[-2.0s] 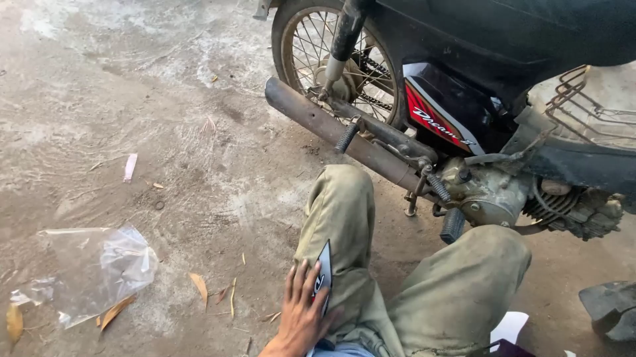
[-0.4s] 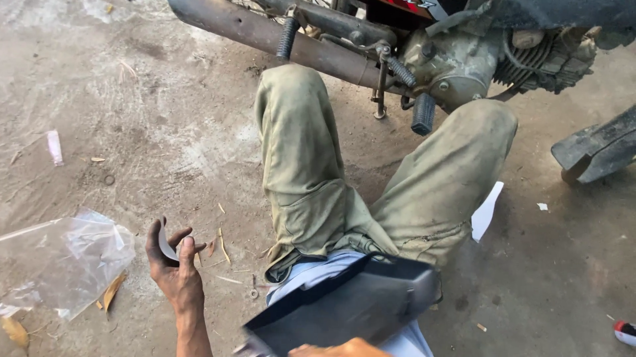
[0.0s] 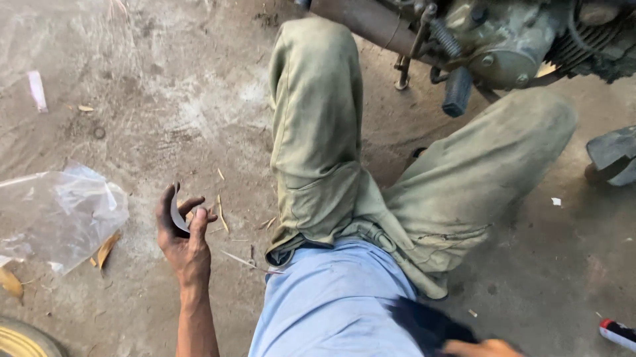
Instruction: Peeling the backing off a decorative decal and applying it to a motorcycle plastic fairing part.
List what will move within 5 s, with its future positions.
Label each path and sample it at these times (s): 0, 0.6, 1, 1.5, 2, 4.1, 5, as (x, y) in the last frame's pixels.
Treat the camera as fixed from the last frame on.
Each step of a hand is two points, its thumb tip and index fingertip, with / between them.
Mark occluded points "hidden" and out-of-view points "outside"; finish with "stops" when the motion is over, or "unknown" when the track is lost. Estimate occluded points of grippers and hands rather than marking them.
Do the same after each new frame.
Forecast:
red and silver Dream II decal: (181, 222) (212, 209) (235, 190) (293, 245) (298, 257) outside (321, 12)
glossy dark plastic fairing panel: (432, 327) (521, 230) (506, 192) (451, 131) (423, 116) hidden hidden
left hand: (201, 210)/(169, 187) (228, 203)/(212, 173) (250, 192)/(233, 158) (321, 168)/(311, 134) (319, 191)/(309, 165) outside outside
right hand: (494, 351)/(487, 343) outside outside/(614, 123) (562, 71)/(532, 52) (508, 56)/(492, 51) unknown

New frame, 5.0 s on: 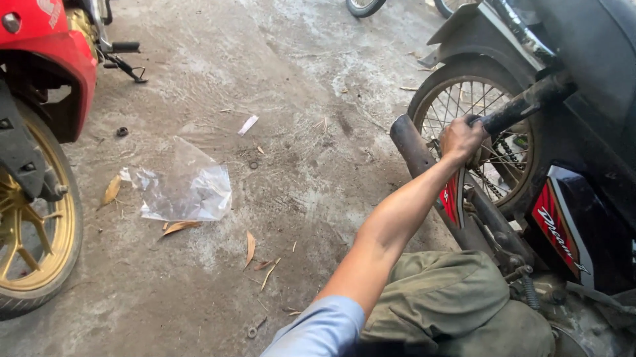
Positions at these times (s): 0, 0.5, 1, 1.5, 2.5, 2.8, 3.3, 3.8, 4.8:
red and silver Dream II decal: (452, 196) (434, 222) (416, 216) (409, 212) (372, 310) (371, 319) (377, 311) (407, 313) (400, 329)
glossy dark plastic fairing panel: hidden hidden (348, 287) (480, 349) (518, 356) stops
left hand: (483, 124)/(483, 119) (464, 164)/(458, 164) (434, 158)/(431, 157) (422, 157)/(423, 154) (397, 269)/(406, 271) (404, 270)/(403, 269) (399, 269)/(397, 272) (409, 300)/(419, 296) (398, 311)/(391, 310)

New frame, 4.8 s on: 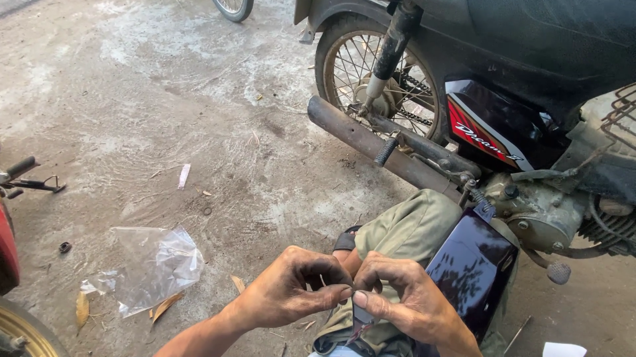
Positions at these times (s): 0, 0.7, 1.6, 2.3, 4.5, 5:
red and silver Dream II decal: (360, 311) (360, 313) (360, 313) (347, 286) hidden (331, 254)
left hand: (348, 298)/(344, 299) (346, 297)/(346, 299) (347, 301)/(344, 299) (349, 273)/(350, 275) unknown
right hand: (359, 300)/(363, 304) (359, 302)/(365, 306) (355, 301)/(364, 306) (361, 293)/(362, 283) unknown

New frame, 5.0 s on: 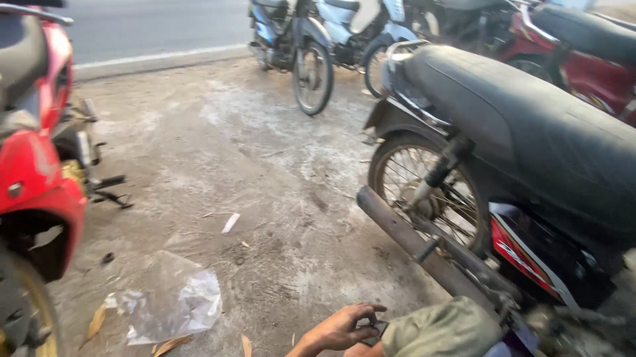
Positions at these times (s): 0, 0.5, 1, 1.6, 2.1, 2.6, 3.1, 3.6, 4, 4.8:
red and silver Dream II decal: (372, 330) (364, 331) (319, 324) outside outside outside outside outside outside (500, 356)
glossy dark plastic fairing panel: (512, 345) outside outside outside outside (499, 346) (530, 356) stops
left hand: (374, 334)/(384, 311) (351, 336)/(363, 317) (302, 317)/(307, 309) (367, 341)/(374, 332) outside/(418, 349) (435, 334)/(439, 324) outside outside outside outside

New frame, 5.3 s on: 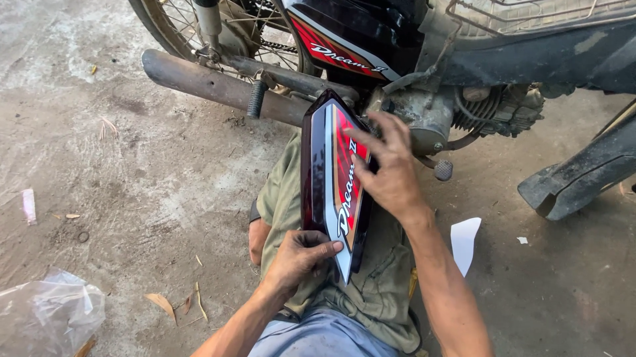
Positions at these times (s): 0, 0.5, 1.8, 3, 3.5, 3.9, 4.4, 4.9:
glossy dark plastic fairing panel: (336, 183) (338, 182) (330, 176) (330, 195) (343, 193) (357, 186) (342, 183) (334, 179)
right hand: (353, 159)/(346, 135) (335, 151)/(333, 128) (336, 147)/(333, 122) (336, 147)/(334, 122) (341, 143)/(333, 125) (360, 109)/(337, 127) (344, 137)/(333, 121) (340, 136)/(330, 121)

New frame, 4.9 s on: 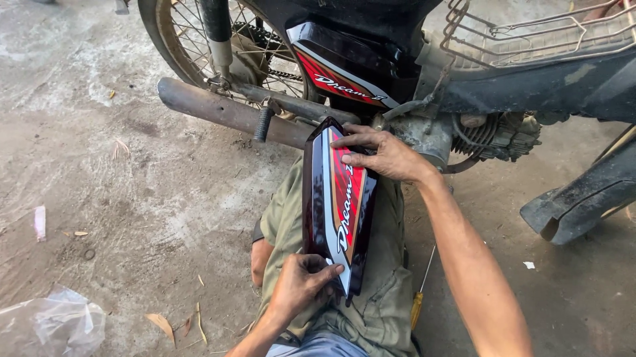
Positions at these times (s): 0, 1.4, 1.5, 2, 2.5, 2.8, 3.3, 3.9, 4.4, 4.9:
left hand: (341, 270)/(332, 282) (340, 271)/(321, 282) (339, 271)/(317, 277) (339, 276)/(343, 267) (340, 281)/(331, 271) (340, 290)/(331, 275) (344, 272)/(325, 271) (345, 291)/(320, 292) (324, 250)/(302, 225) (347, 161)/(333, 123)
right hand: (344, 161)/(335, 146) (344, 164)/(336, 146) (344, 165)/(336, 147) (343, 166)/(336, 147) (344, 168)/(336, 150) (343, 167)/(336, 149) (342, 166)/(335, 148) (344, 166)/(336, 148) (349, 164)/(353, 132) (361, 244)/(382, 212)

